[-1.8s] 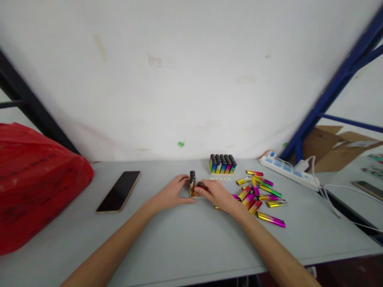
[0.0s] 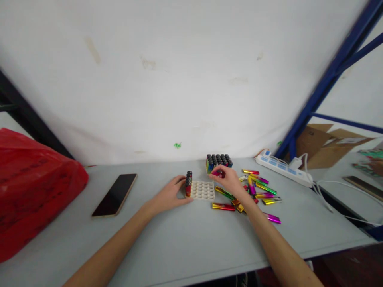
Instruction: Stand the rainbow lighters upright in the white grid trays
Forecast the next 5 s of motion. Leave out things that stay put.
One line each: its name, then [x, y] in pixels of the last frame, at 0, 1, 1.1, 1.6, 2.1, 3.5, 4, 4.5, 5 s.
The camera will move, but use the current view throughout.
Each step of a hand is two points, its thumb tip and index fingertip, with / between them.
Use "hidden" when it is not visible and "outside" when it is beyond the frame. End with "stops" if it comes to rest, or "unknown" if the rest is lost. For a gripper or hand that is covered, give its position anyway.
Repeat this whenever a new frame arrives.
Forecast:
magenta and gold lighter: [218, 173] [210, 180] [208, 178] [203, 177] [196, 177] stops
red and gold lighter: [223, 207] [223, 207] [223, 207] [223, 207] [223, 207] [210, 178] [211, 179] [209, 178] [204, 179]
right hand: [205, 173]/[214, 176] [198, 177]/[208, 186] [197, 175]/[206, 185] [196, 178]/[197, 182] [195, 182]/[196, 182] [198, 175]/[211, 184] [201, 171]/[212, 185] [200, 175]/[207, 183] [196, 178]/[200, 184]

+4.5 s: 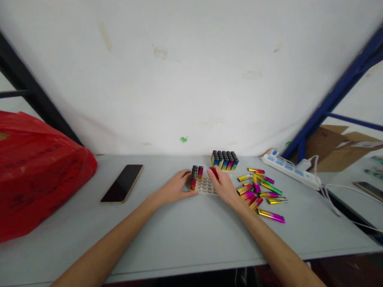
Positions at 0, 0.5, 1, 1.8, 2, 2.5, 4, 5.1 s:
red and gold lighter: [215, 173] [209, 174] [201, 175] stops
red and gold lighter: [256, 171] [256, 171] [256, 171] [248, 170] [246, 169] [238, 175] [217, 175] [202, 177]
right hand: [205, 170]/[211, 178] [201, 173]/[204, 180] [195, 178]/[203, 181] [246, 166]/[248, 165] [242, 171]/[244, 169] [234, 174]/[235, 174] [205, 169]/[215, 181] [197, 180]/[201, 182]

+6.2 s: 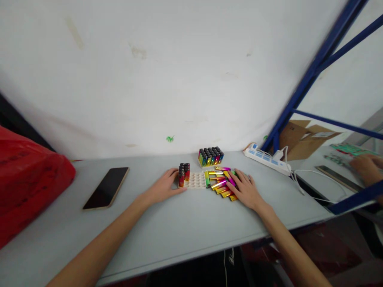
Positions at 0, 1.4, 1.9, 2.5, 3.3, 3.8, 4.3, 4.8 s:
magenta and gold lighter: hidden [204, 171] [203, 173] [196, 173] [188, 177] stops
green and gold lighter: hidden hidden hidden hidden hidden hidden [231, 180] [231, 166]
right hand: [228, 183]/[226, 173] [200, 159]/[202, 172] [191, 169]/[203, 179] [190, 170]/[196, 179] [185, 181]/[190, 181] [211, 164]/[211, 170] [226, 183]/[224, 182] [231, 159]/[229, 161]

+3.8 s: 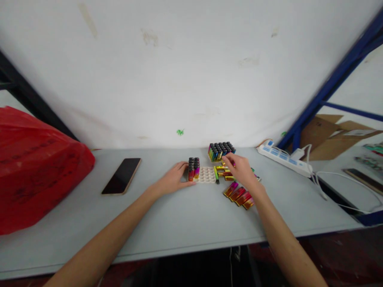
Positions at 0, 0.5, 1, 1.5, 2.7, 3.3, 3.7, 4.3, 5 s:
green and gold lighter: hidden [241, 176] [242, 162] [210, 163] [201, 175] [196, 174] stops
right hand: [221, 159]/[221, 165] [236, 179]/[233, 178] [243, 155]/[241, 157] [197, 159]/[206, 171] [195, 174]/[201, 178] [190, 180]/[199, 182] [221, 160]/[220, 162] [231, 164]/[228, 165] [224, 151]/[221, 155]

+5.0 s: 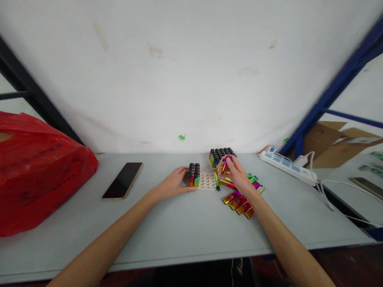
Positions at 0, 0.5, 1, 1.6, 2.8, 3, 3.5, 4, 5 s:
magenta and gold lighter: [225, 165] [226, 170] [223, 172] [220, 174] [204, 171] stops
green and gold lighter: [217, 182] [217, 182] [217, 182] [217, 182] hidden hidden hidden [218, 182] [216, 171]
right hand: [225, 157]/[222, 160] [222, 157]/[227, 176] [218, 158]/[223, 176] [216, 159]/[217, 176] [199, 172]/[203, 169] [198, 173]/[202, 169] [205, 172]/[205, 170] [222, 184]/[212, 180] [212, 162]/[216, 175]

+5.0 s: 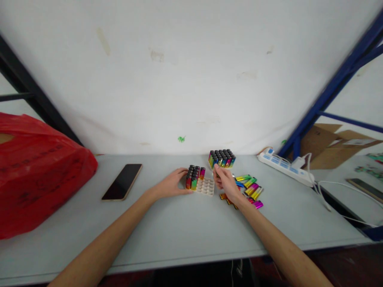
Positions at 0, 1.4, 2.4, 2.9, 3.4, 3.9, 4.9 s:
green and gold lighter: [216, 172] [211, 175] [204, 175] stops
blue and gold lighter: hidden [227, 174] [227, 174] [226, 174] [224, 174] [224, 167] [218, 172]
right hand: [212, 163]/[216, 176] [204, 174]/[206, 181] [199, 178]/[203, 180] [207, 176]/[212, 182] [229, 175]/[227, 175] [223, 161]/[225, 164] [210, 169]/[219, 180]

